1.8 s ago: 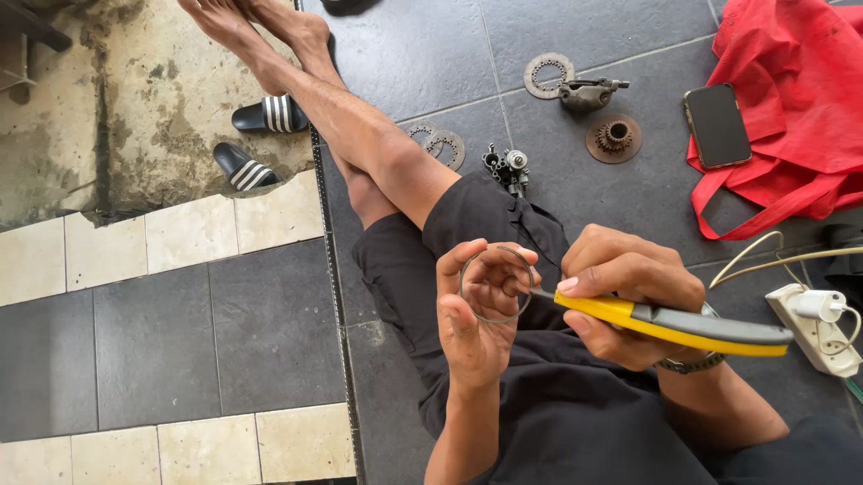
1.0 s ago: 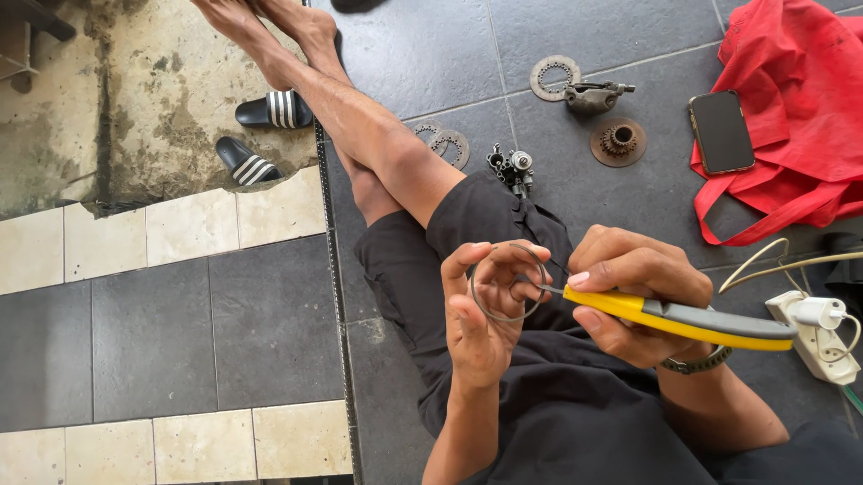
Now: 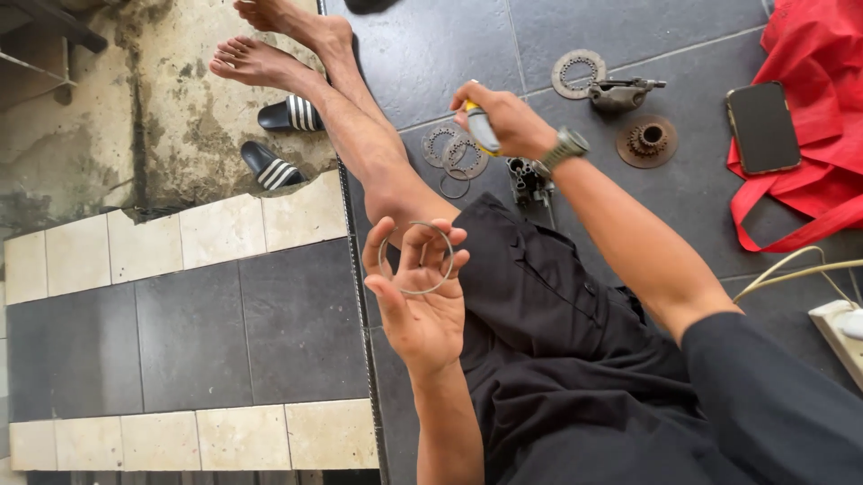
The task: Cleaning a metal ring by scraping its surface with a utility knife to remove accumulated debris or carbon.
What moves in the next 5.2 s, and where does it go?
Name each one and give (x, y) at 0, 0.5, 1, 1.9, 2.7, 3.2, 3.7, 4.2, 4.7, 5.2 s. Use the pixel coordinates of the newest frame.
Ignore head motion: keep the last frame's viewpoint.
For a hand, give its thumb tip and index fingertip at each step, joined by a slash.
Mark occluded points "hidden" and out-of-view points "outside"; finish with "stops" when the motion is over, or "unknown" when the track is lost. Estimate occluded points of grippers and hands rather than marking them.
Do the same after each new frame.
large thin metal ring: (415, 257) (398, 232) (397, 232) (401, 231) (454, 230) (453, 267) (537, 276) (539, 278) (507, 285) (540, 244)
yellow and grey utility knife: (480, 127) (447, 156) (449, 159) (479, 152) (548, 156) (615, 159) outside (842, 222) outside outside
pair of perforated clutch plates: (456, 152) (462, 162) (455, 159) (481, 151) (547, 121) stops
left hand: (372, 283)/(385, 220) (360, 252)/(370, 203) (358, 254)/(367, 202) (360, 251)/(376, 199) (404, 244)/(428, 188) (396, 285)/(424, 222) (479, 278)/(512, 232) (483, 284)/(516, 230) (440, 299)/(478, 229) (475, 254)/(497, 178)
right hand: (456, 120)/(458, 110) (443, 151)/(435, 150) (448, 161)/(434, 153) (479, 164)/(464, 141) (516, 162)/(530, 137) (585, 140)/(600, 123) outside (852, 171)/(834, 119) outside outside

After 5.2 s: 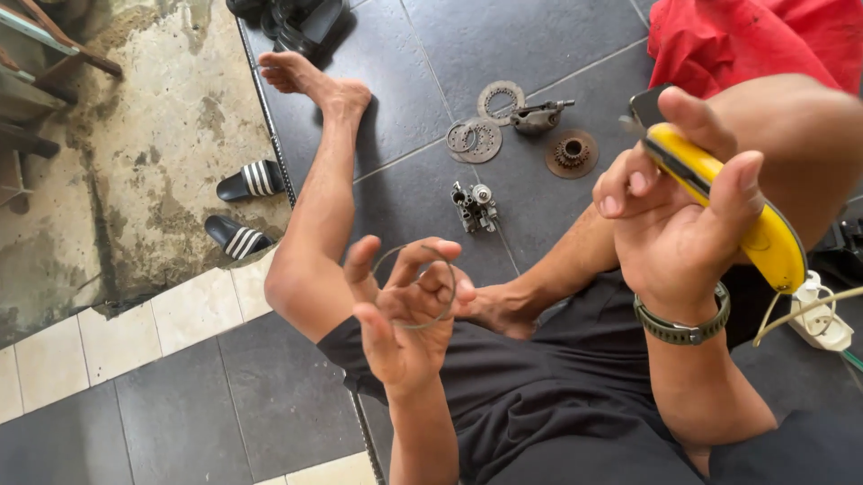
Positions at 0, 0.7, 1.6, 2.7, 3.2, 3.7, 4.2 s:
large thin metal ring: (414, 286) (449, 161) (455, 162) (453, 167) stops
yellow and grey utility knife: (728, 205) (748, 43) (550, 139) (518, 150) (523, 147) (520, 149) (515, 159)
left hand: (359, 308)/(366, 240) (413, 166)/(431, 120) (423, 169)/(439, 137) (423, 173)/(442, 139) (421, 169)/(440, 137) (415, 172)/(436, 138) (413, 174)/(441, 142)
right hand: (758, 166)/(675, 104) (692, 18)/outside (502, 143)/(507, 130) (475, 158)/(475, 139) (478, 156)/(481, 137) (474, 162)/(476, 142) (471, 169)/(471, 147)

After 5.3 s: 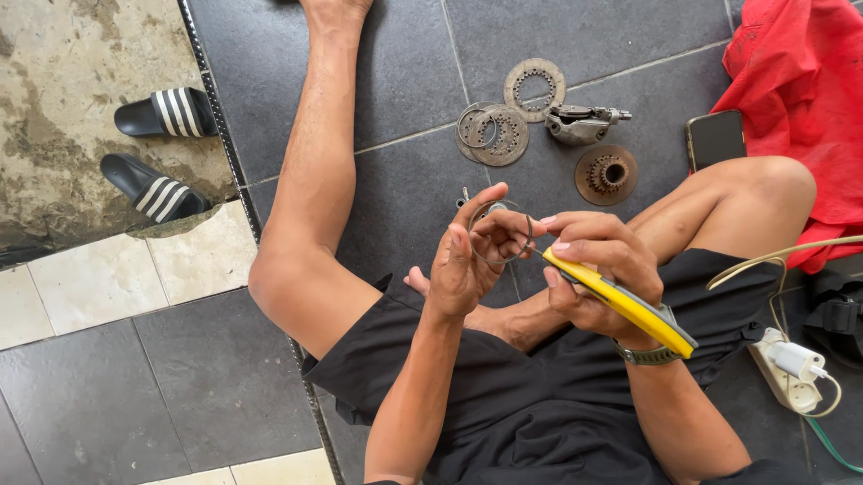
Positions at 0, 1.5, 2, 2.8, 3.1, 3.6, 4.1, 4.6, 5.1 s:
large thin metal ring: (500, 232) (497, 236) (498, 237) (497, 240) (494, 240) (494, 241) (493, 241) (489, 247) (501, 254)
yellow and grey utility knife: (620, 299) (599, 319) (601, 317) (592, 322) (588, 321) (584, 323) (581, 324) (621, 311) (689, 314)
left hand: (452, 228)/(499, 184) (447, 227)/(499, 188) (447, 228)/(499, 189) (448, 233)/(499, 193) (446, 233)/(496, 193) (445, 235)/(497, 195) (445, 231)/(497, 193) (446, 244)/(488, 200) (503, 305)/(484, 200)
right hand: (538, 265)/(553, 249) (529, 281)/(540, 265) (529, 282)/(543, 261) (524, 276)/(537, 263) (522, 280)/(532, 267) (523, 278)/(528, 269) (520, 279)/(523, 278) (548, 274)/(560, 261) (614, 306)/(628, 268)

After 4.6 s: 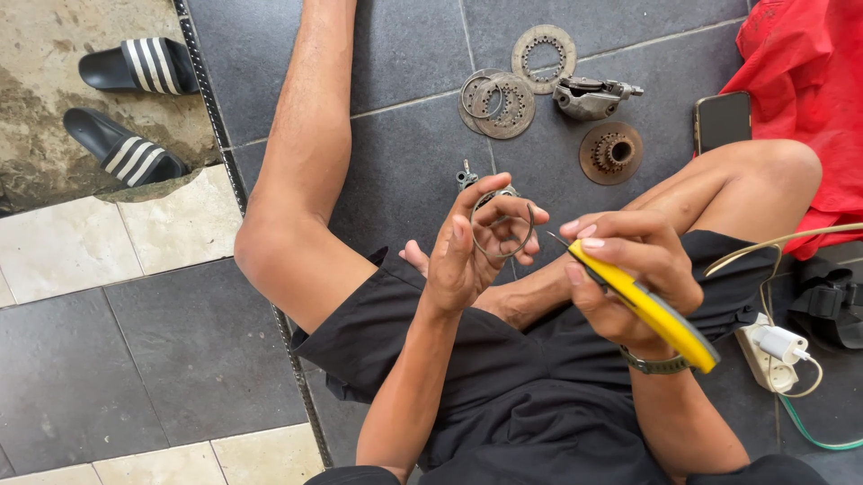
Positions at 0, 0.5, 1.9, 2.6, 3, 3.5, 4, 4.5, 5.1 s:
large thin metal ring: (502, 225) (527, 236) (545, 276) (543, 271) (554, 272) (551, 274) (549, 273) (554, 276) (573, 282)
yellow and grey utility knife: (643, 303) (725, 314) (728, 332) (737, 348) (751, 343) (753, 344) (746, 323) (753, 322) (754, 324)
left hand: (456, 219)/(504, 173) (528, 294)/(509, 173) (554, 359)/(525, 222) (535, 345)/(523, 216) (548, 343)/(531, 217) (543, 343)/(530, 220) (537, 339)/(530, 214) (546, 349)/(533, 222) (582, 355)/(558, 233)
right hand: (565, 258)/(581, 246) (639, 298)/(662, 261) (646, 322)/(650, 283) (640, 332)/(654, 298) (652, 324)/(666, 288) (656, 333)/(662, 299) (667, 323)/(657, 289) (668, 319)/(663, 284) (661, 319)/(661, 284)

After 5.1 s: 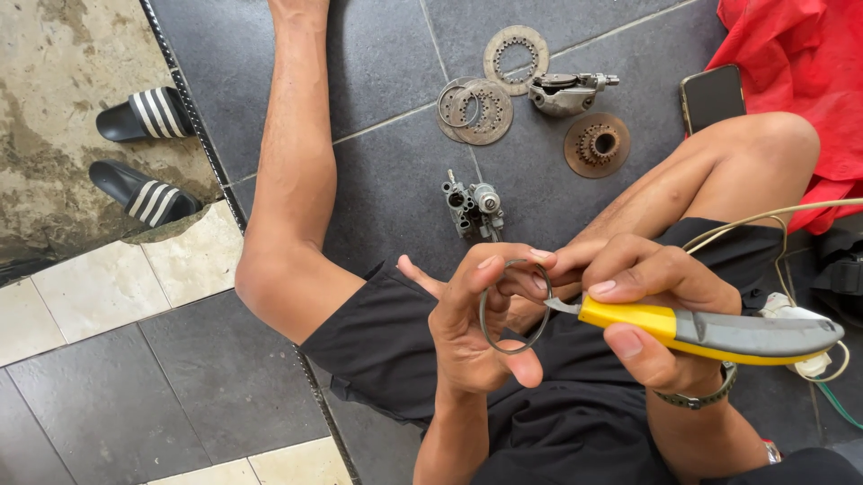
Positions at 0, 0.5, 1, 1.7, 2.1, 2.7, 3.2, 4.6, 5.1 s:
large thin metal ring: (515, 306) (522, 313) (520, 312) (522, 302) (525, 295) (533, 279) (512, 275) (515, 272) (522, 272)
yellow and grey utility knife: (701, 331) (705, 322) (704, 311) (712, 314) (703, 308) (678, 301) (666, 300) stops
left hand: (531, 378)/(494, 260) (559, 386)/(514, 268) (553, 392)/(519, 261) (529, 388)/(497, 259) (545, 375)/(496, 234) (540, 353)/(493, 226) (545, 344)/(495, 218) (520, 343)/(513, 225) (530, 333)/(506, 228)
right hand: (613, 331)/(606, 297) (609, 316)/(609, 280) (634, 313)/(606, 284) (667, 320)/(609, 276) (593, 300)/(608, 268) (565, 276)/(580, 242) (555, 274)/(569, 244) (551, 280)/(560, 247) (552, 277)/(560, 246)

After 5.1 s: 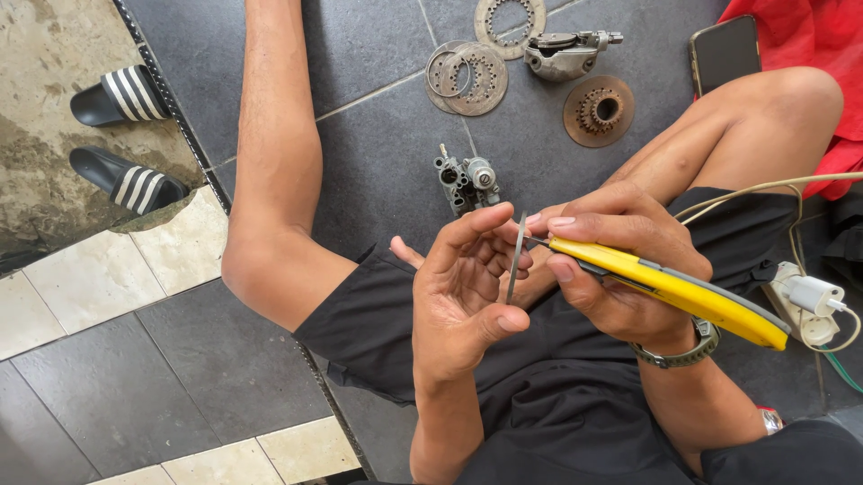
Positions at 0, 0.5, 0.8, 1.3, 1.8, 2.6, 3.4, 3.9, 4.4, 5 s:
large thin metal ring: (515, 259) (508, 258) (512, 260) (513, 265) (513, 267) (511, 266) (511, 270) (511, 275) (512, 284) (518, 290)
yellow and grey utility knife: (667, 286) (653, 284) (655, 285) (658, 292) (659, 292) (660, 296) (662, 309) (663, 313) (667, 320) (670, 319)
left hand: (524, 325)/(499, 211) (516, 321)/(483, 202) (519, 325)/(480, 202) (519, 330)/(475, 202) (515, 333)/(472, 205) (513, 332)/(470, 206) (508, 337)/(466, 216) (508, 340)/(463, 221) (504, 354)/(459, 222) (506, 358)/(458, 221)
right hand: (549, 262)/(557, 229) (539, 263)/(546, 234) (542, 261)/(548, 234) (540, 265)/(548, 240) (538, 270)/(542, 242) (542, 267)/(549, 241) (537, 276)/(544, 254) (537, 282)/(540, 256) (538, 292)/(541, 265) (544, 291)/(550, 262)

